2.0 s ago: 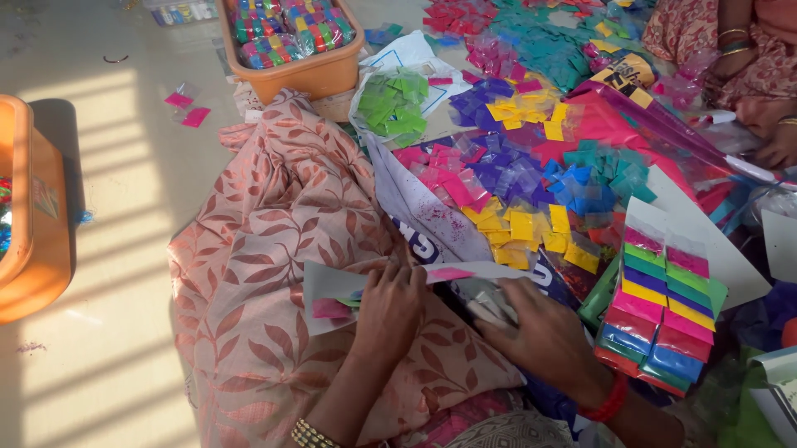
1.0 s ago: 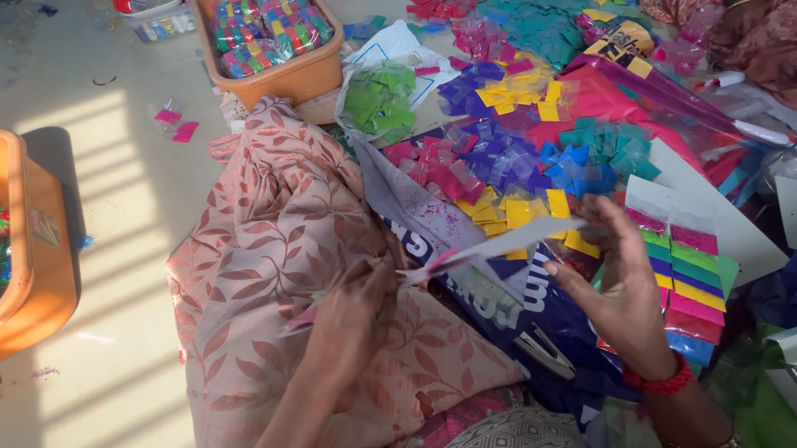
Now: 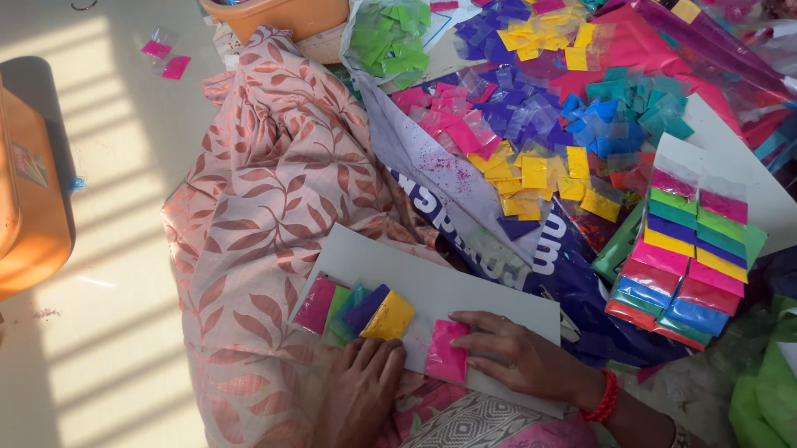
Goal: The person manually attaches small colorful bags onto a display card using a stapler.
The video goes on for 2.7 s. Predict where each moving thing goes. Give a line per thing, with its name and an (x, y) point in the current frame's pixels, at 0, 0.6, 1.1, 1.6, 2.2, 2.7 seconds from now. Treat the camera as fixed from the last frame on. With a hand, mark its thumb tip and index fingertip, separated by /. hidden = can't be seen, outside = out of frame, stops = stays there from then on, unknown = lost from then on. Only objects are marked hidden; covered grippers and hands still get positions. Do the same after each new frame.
white display card with colored packets: (430, 317) (432, 315) (431, 312) (424, 309) (410, 314) (435, 309)
pink powder packet: (447, 350) (414, 334) (406, 323) (407, 320) (405, 329) (418, 321)
left hand: (402, 377)/(397, 354) (405, 376)/(398, 349) (416, 380)/(415, 346) (426, 383)/(423, 345) (423, 379)/(419, 347) (430, 377)/(428, 341)
right hand: (473, 366)/(453, 345) (418, 318)/(405, 307) (411, 322)/(397, 305) (424, 321)/(413, 305) (461, 321)/(449, 308) (499, 364)/(488, 353)

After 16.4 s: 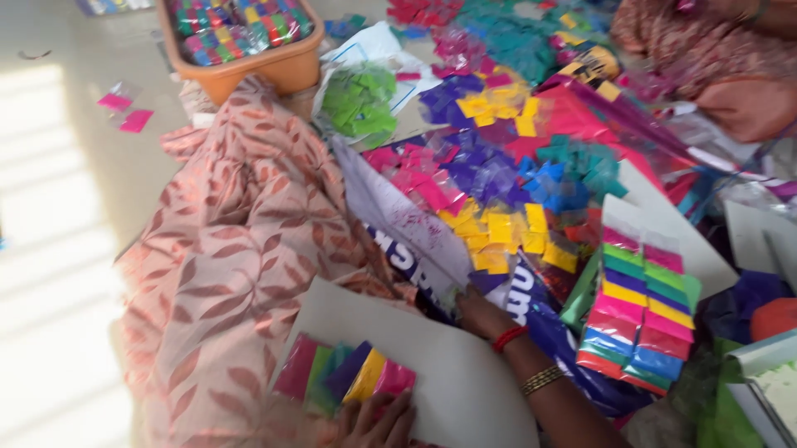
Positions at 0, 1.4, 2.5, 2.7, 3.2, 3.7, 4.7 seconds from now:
white display card with colored packets: (405, 373) (398, 363) (393, 364) (387, 369) (396, 367) (389, 370) (388, 367)
pink powder packet: (395, 381) (384, 373) (383, 377) (379, 383) (371, 369) (357, 362) (358, 364)
red powder packet: hidden hidden (473, 283) (473, 283) (473, 283) (462, 385) (406, 412)
left hand: (402, 430)/(403, 407) (393, 424)/(394, 399) (386, 404)/(392, 397) (383, 407)/(389, 400) (382, 431)/(381, 397) (358, 430)/(358, 386) (366, 433)/(365, 396)
right hand: (463, 321)/(459, 301) (454, 321)/(452, 297) (452, 322)/(450, 301) (462, 306)/(462, 289) (487, 272)/(493, 264) (453, 340)/(447, 339) (382, 374)/(387, 366)

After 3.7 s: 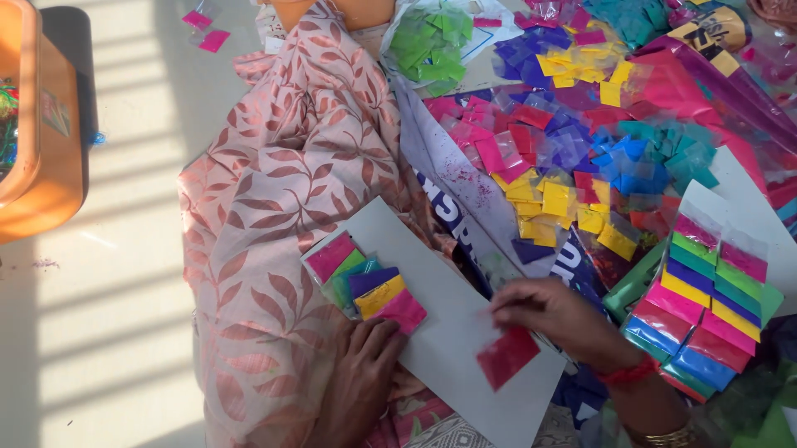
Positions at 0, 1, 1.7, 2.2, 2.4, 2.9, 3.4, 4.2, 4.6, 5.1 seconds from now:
pink powder packet: (402, 312) (403, 315) (403, 314) (407, 325) (433, 341) (435, 347) (437, 349) (437, 354) (437, 346) (440, 353)
red powder packet: (506, 355) (443, 370) (445, 370) (447, 373) (453, 375) stops
left hand: (396, 376)/(401, 336) (402, 381)/(406, 347) (404, 380)/(409, 349) (395, 357)/(394, 325) (424, 383)/(422, 348) (431, 397)/(427, 371) (435, 400)/(433, 371) (438, 405)/(427, 355) (427, 390)/(427, 362) (441, 383)/(431, 342)
right hand: (505, 309)/(499, 306) (425, 328)/(431, 322) (437, 330)/(440, 321) (438, 331)/(440, 323) (444, 330)/(441, 324) (450, 329)/(443, 321) (470, 377)/(457, 348) (465, 381)/(450, 351) (463, 379)/(460, 340) (465, 378)/(468, 336)

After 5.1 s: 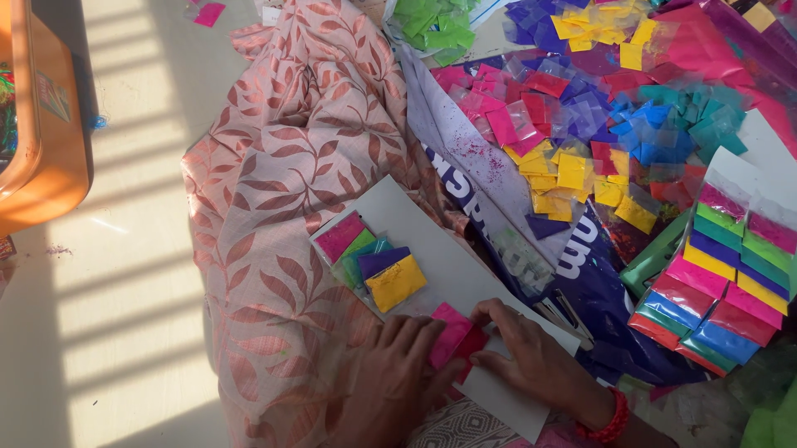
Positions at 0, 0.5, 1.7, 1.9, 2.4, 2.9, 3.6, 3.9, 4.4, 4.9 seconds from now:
white display card with colored packets: (442, 307) (443, 308) (445, 307) (445, 307) (444, 309) (446, 309) (440, 305) (443, 302) (444, 289) (434, 290)
pink powder packet: (448, 333) (443, 316) (414, 298) (413, 298) (413, 300) (414, 299) (416, 298) (422, 295) (423, 285) (417, 298)
red powder packet: (467, 352) (461, 351) (455, 354) (455, 354) (455, 356) (455, 355) (460, 339) (465, 336) (481, 320) (475, 342)
left hand: (450, 363)/(439, 323) (431, 354)/(435, 327) (410, 383)/(426, 340) (421, 375)/(425, 344) (426, 376)/(427, 342) (432, 379)/(431, 342) (441, 367)/(437, 340) (440, 365)/(442, 333) (444, 352)/(450, 313) (443, 363)/(444, 329)
right hand: (475, 357)/(477, 316) (475, 359)/(478, 321) (477, 364)/(456, 341) (477, 366)/(456, 343) (472, 366)/(457, 342) (476, 365)/(455, 341) (481, 372)/(466, 335) (491, 367)/(473, 334) (515, 359)/(490, 313) (482, 373)/(469, 333)

